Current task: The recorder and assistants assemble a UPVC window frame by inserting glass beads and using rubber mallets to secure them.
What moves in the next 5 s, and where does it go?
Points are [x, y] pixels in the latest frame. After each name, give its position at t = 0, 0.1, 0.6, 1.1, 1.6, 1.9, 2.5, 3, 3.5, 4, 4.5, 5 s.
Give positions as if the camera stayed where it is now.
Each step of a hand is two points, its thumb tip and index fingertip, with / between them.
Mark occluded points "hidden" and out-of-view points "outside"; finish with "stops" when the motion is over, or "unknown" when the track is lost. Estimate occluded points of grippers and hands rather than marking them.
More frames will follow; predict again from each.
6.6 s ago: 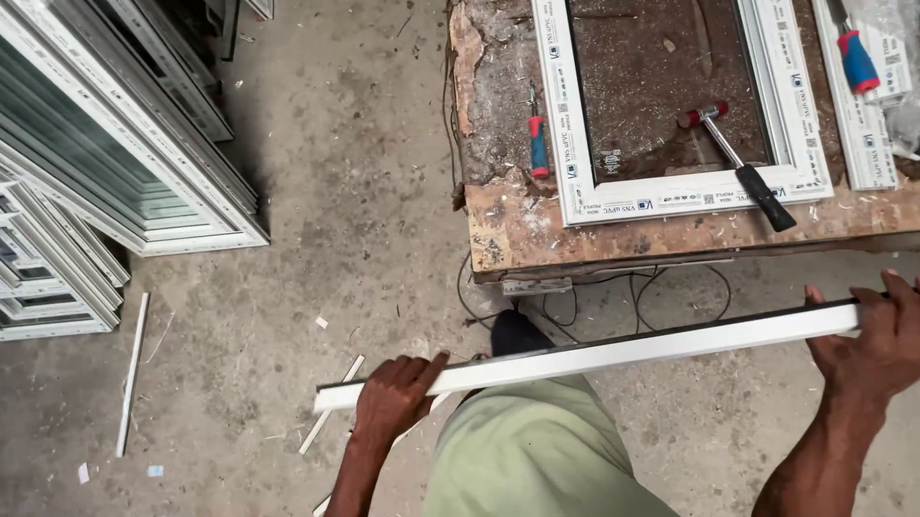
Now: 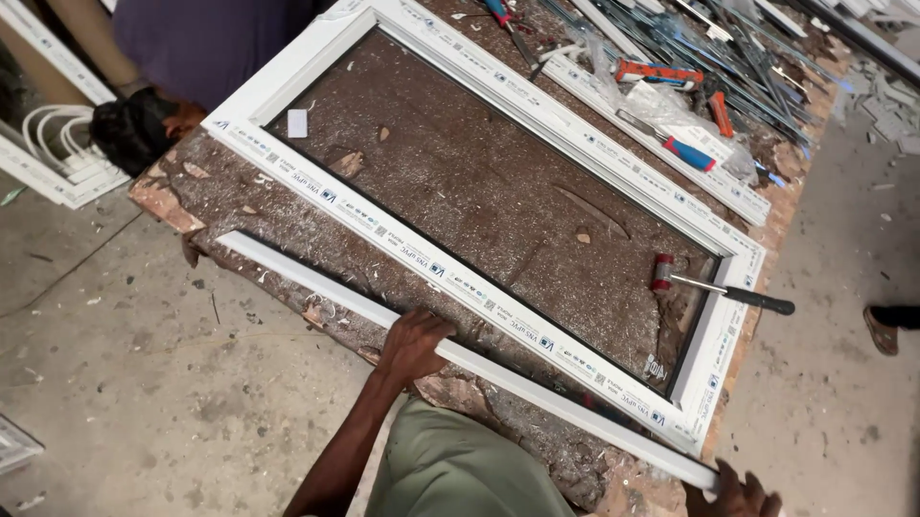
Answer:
long white glazing bead: [482, 368] [493, 371] [570, 376] [525, 381] [531, 360] [482, 369] [540, 376] [549, 378] [521, 367] [555, 371] [538, 382] [539, 392]
red and teal screwdriver: hidden hidden hidden [648, 406] [648, 406] [622, 427] [655, 460] [629, 452] [606, 443] [567, 426] [573, 423] [568, 457]
left hand: [447, 347]/[452, 332] [448, 340]/[448, 326] [470, 339]/[469, 322] [466, 358]/[463, 339] [465, 352]/[465, 335] [444, 361]/[437, 348] [458, 373]/[455, 356] [456, 382]/[453, 364] [445, 375]/[442, 360] [495, 362]/[497, 339] [490, 370]/[493, 352] [491, 375]/[494, 358]
right hand: [690, 478]/[725, 460] [693, 467]/[726, 448] [758, 437]/[785, 418] [678, 444]/[710, 429] [607, 430]/[632, 408] [605, 436]/[628, 419] [625, 472]/[638, 451] [607, 466]/[619, 449] [596, 464]/[603, 450] [552, 440]/[567, 416] [567, 426]/[576, 415] [655, 415]/[690, 395]

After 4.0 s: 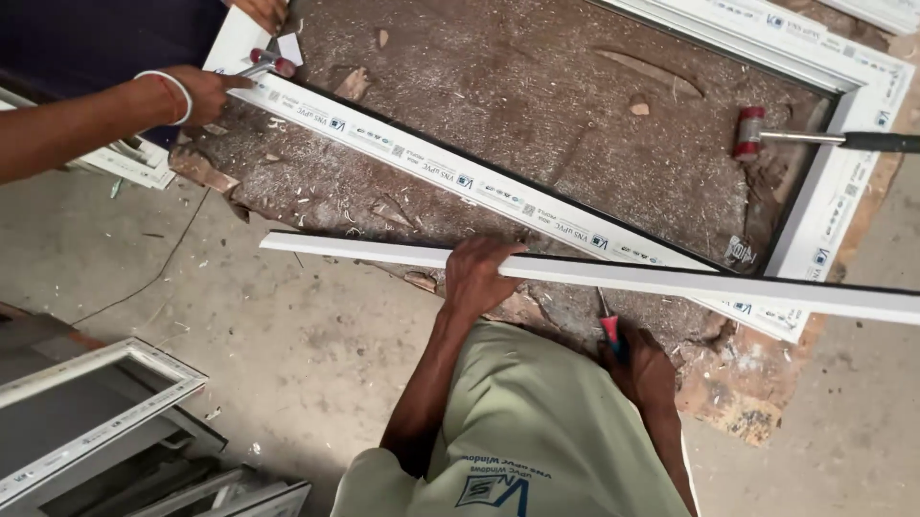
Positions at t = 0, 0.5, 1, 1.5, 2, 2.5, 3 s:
long white glazing bead: [589, 273] [577, 287] [572, 297] [592, 246] [590, 241] [593, 241] [591, 258]
red and teal screwdriver: [611, 330] [613, 326] [602, 360] stops
left hand: [521, 271]/[519, 247] [524, 281]/[524, 261] [523, 285]/[525, 267] [595, 254]/[594, 225] [602, 264]/[582, 228] [609, 264]/[592, 229] [592, 268]/[581, 232]
right hand: [603, 345]/[620, 320] [615, 331]/[627, 318] [712, 311]/[756, 283] [716, 311]/[783, 301] [708, 308]/[737, 302] [726, 302]/[750, 307] [695, 313]/[718, 314]

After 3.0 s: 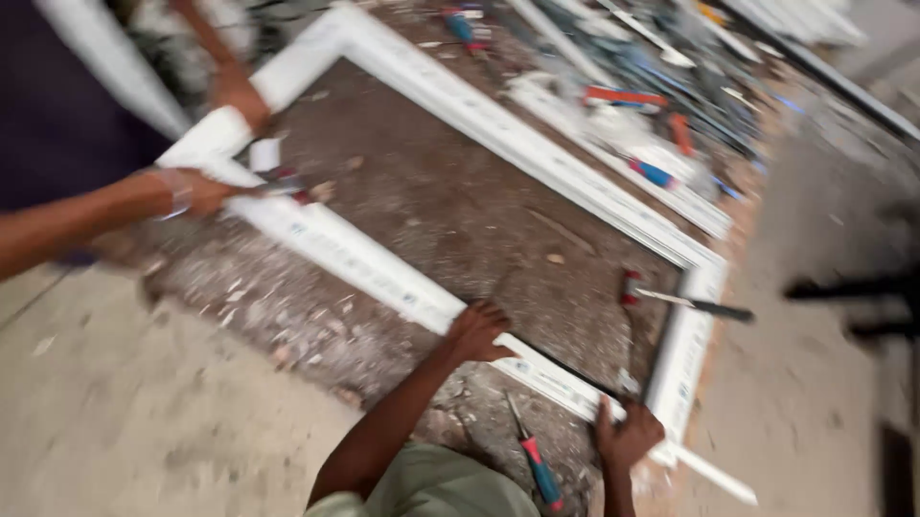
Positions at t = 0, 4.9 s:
long white glazing bead: [517, 350] [569, 401]
left hand: [519, 359]/[509, 327] [519, 374]/[514, 348]
right hand: [606, 401]/[623, 402] [570, 401]/[595, 406]

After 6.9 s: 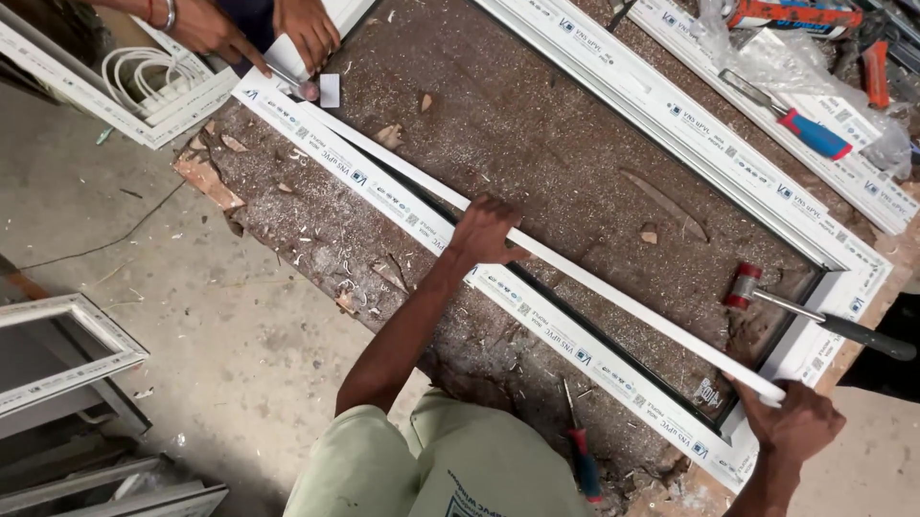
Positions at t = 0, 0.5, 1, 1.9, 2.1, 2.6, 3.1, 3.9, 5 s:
long white glazing bead: [532, 247] [553, 275] [560, 275] [556, 271] [559, 274] [553, 271] [560, 270] [551, 267] [539, 263]
left hand: [531, 252]/[517, 215] [559, 299]/[536, 266] [560, 295]/[537, 259] [557, 294]/[536, 258] [558, 294]/[536, 258] [557, 292]/[537, 256] [559, 287]/[538, 252] [557, 288]/[546, 244] [550, 284]/[537, 244]
right hand: [737, 382]/[782, 400] [747, 420]/[780, 431] [747, 392]/[762, 407] [749, 388]/[764, 398] [747, 386]/[762, 398] [748, 381]/[761, 395] [749, 382]/[761, 394] [753, 381]/[770, 397] [716, 395]/[774, 395]

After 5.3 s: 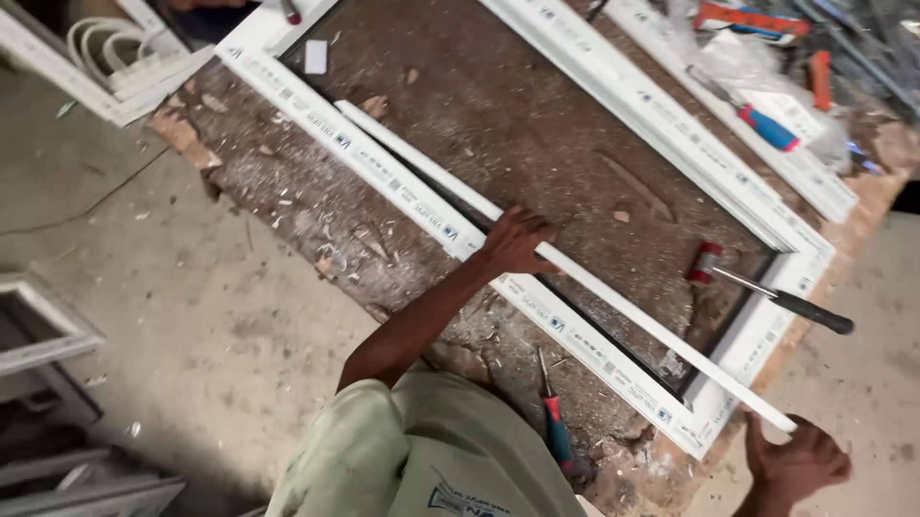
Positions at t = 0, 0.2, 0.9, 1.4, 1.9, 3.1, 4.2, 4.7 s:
long white glazing bead: [553, 256] [555, 241] [497, 180] [515, 209] [517, 193] [544, 210] [552, 215] [529, 219]
red-headed mallet with black grip: [770, 294] [770, 294] [770, 294] [770, 294] [770, 294] [770, 294] [791, 251] [743, 420]
left hand: [559, 271]/[550, 234] [556, 247]/[537, 218] [547, 215]/[511, 196] [542, 235]/[531, 208] [558, 223]/[541, 202] [555, 230]/[534, 211] [560, 224]/[554, 204] [543, 229]/[531, 212]
right hand: [751, 416]/[787, 434] [783, 392]/[824, 406] [691, 284]/[739, 295] [687, 304]/[738, 306] [676, 301]/[729, 320] [664, 323]/[703, 347] [799, 260]/[814, 250] [722, 438]/[726, 437]

